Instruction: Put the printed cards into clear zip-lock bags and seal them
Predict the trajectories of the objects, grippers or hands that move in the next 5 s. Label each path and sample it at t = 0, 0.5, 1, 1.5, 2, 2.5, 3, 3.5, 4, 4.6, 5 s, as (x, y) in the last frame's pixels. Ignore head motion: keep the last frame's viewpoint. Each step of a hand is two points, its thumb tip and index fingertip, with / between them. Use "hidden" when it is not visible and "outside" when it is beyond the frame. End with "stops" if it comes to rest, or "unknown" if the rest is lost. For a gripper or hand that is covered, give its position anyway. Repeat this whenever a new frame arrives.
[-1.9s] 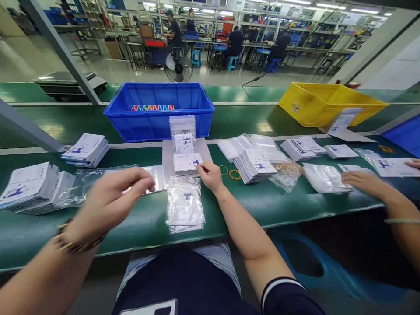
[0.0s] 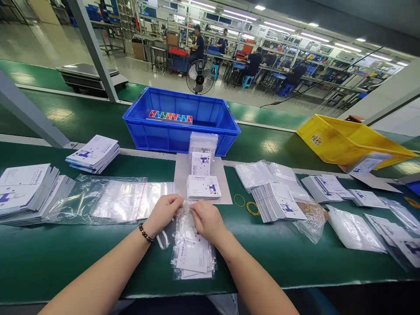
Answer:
clear zip-lock bag: (177, 227) (199, 238) (193, 244) (194, 241) (193, 238) (193, 240) (193, 239) (194, 246) (194, 246) (194, 246) hidden
white card with purple print: (203, 186) (202, 186) (212, 183) (194, 246) (193, 245) (193, 247) (193, 247) (194, 249) (194, 249) (194, 249) hidden
clear zip-lock bag: hidden hidden hidden hidden hidden hidden (155, 199) (184, 209) (185, 234) (189, 234) (185, 240)
left hand: (183, 196)/(180, 208) (188, 213)/(185, 219) (191, 213)/(193, 211) (195, 211)/(194, 217) (192, 208)/(188, 214) (193, 211)/(191, 216) (179, 197)/(175, 204) (180, 203)/(176, 210) (190, 201)/(186, 212) (191, 209)/(182, 218) (186, 204)/(188, 203)
right hand: (192, 210)/(188, 212) (212, 193)/(212, 196) (227, 184)/(227, 188) (204, 213)/(201, 214) (200, 211)/(200, 209) (198, 211)/(199, 216) (198, 209)/(196, 208) (193, 205)/(189, 201) (190, 209)/(184, 205) (200, 200)/(197, 204) (196, 210)/(192, 215)

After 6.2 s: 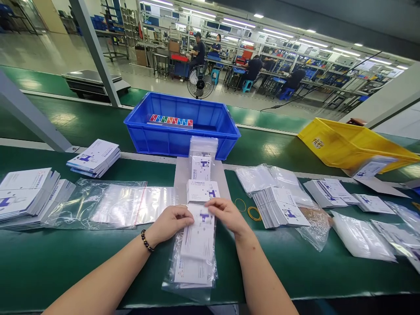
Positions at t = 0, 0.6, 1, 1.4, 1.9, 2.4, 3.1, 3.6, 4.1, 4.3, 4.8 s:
clear zip-lock bag: (190, 254) (192, 245) (193, 242) (194, 242) (194, 242) (193, 243) (194, 248) (193, 245) (194, 251) stops
white card with purple print: (199, 232) (192, 250) (193, 246) (194, 246) (194, 248) (193, 249) (194, 255) stops
clear zip-lock bag: hidden hidden hidden hidden hidden hidden hidden (158, 203) (185, 222) (185, 240) (186, 240)
left hand: (194, 218)/(194, 224) (193, 213)/(189, 216) (190, 206)/(184, 215) (191, 207)/(187, 215) (191, 208)/(186, 216) (193, 211)/(189, 217) (195, 217)/(192, 222) (167, 206)/(161, 211) (190, 212)/(183, 222) (190, 205)/(184, 219) (193, 215)/(185, 225)
right hand: (208, 207)/(206, 208) (200, 216)/(200, 216) (202, 213)/(205, 216) (202, 211)/(206, 216) (202, 212)/(206, 217) (200, 213)/(203, 217) (197, 216)/(199, 220) (200, 210)/(199, 208) (193, 212)/(188, 202) (193, 214)/(186, 205) (200, 208)/(198, 218)

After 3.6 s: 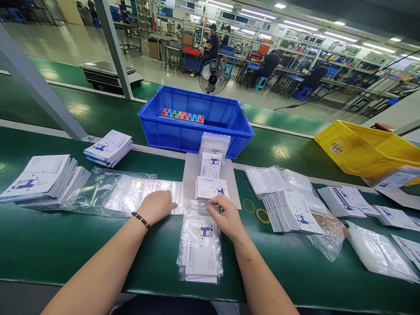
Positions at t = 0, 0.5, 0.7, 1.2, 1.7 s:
clear zip-lock bag: (167, 196) (193, 218) (192, 235) (193, 235) (196, 239)
left hand: (176, 200)/(170, 205) (199, 209)/(192, 217) (200, 202)/(193, 215) (202, 212)/(193, 221) (197, 206)/(202, 205)
right hand: (209, 207)/(208, 206) (202, 209)/(196, 198) (202, 211)/(194, 201) (209, 206)/(206, 215) (207, 212)/(203, 218)

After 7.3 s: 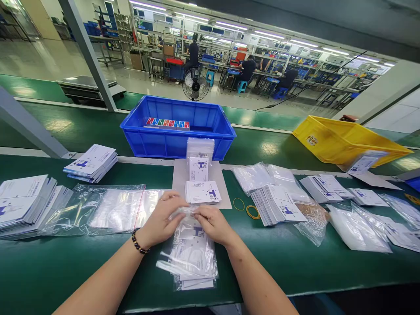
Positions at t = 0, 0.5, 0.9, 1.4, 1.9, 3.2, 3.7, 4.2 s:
clear zip-lock bag: (186, 245) (192, 252) (193, 254) (190, 249) (193, 245) hidden hidden hidden
white card with purple print: (203, 192) (202, 192) (207, 197) (189, 259) (192, 254) hidden hidden hidden
stack of bagged cards: (196, 258) (196, 258) (196, 258) (196, 258) (196, 258) (192, 265) outside (192, 280)
left hand: (185, 212)/(188, 207) (187, 221)/(184, 226) (189, 225)/(188, 231) (194, 216)/(194, 211) (193, 215)/(188, 219) unknown
right hand: (196, 215)/(191, 220) (217, 193)/(219, 197) (224, 189)/(225, 191) (199, 223)/(200, 226) (199, 215)/(203, 218) (197, 239)/(192, 232) (213, 266)/(215, 232) (210, 235)/(208, 221)

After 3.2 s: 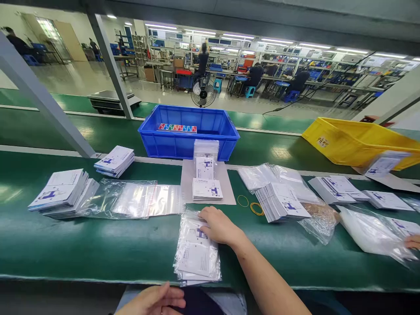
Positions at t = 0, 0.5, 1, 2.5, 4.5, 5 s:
stack of bagged cards: (198, 249) (199, 288) (197, 260) (210, 232) (207, 154) (207, 154)
right hand: (202, 228)/(198, 222) (216, 248)/(219, 222) (214, 223)/(212, 213) (219, 244)/(235, 213) (209, 164)/(216, 153) (210, 148)/(214, 143)

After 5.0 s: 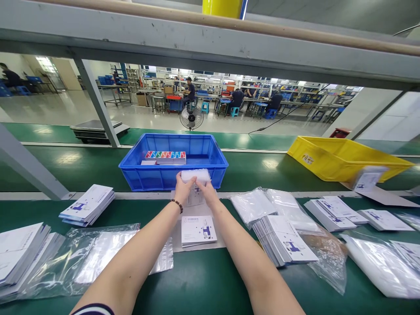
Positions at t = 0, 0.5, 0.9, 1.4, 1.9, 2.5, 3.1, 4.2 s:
clear zip-lock bag: hidden hidden (149, 252) (164, 262) (171, 289) (176, 285) outside outside
white card with purple print: (198, 229) (198, 229) (198, 229) (198, 229) (198, 229) (198, 229) (198, 229) (206, 224)
left hand: (194, 176)/(182, 170) (191, 172)/(181, 171) (166, 195)/(164, 201) (167, 265)/(164, 276) (188, 252)/(185, 267) (187, 259)/(178, 274) (182, 271)/(176, 279) (190, 277)/(189, 284)

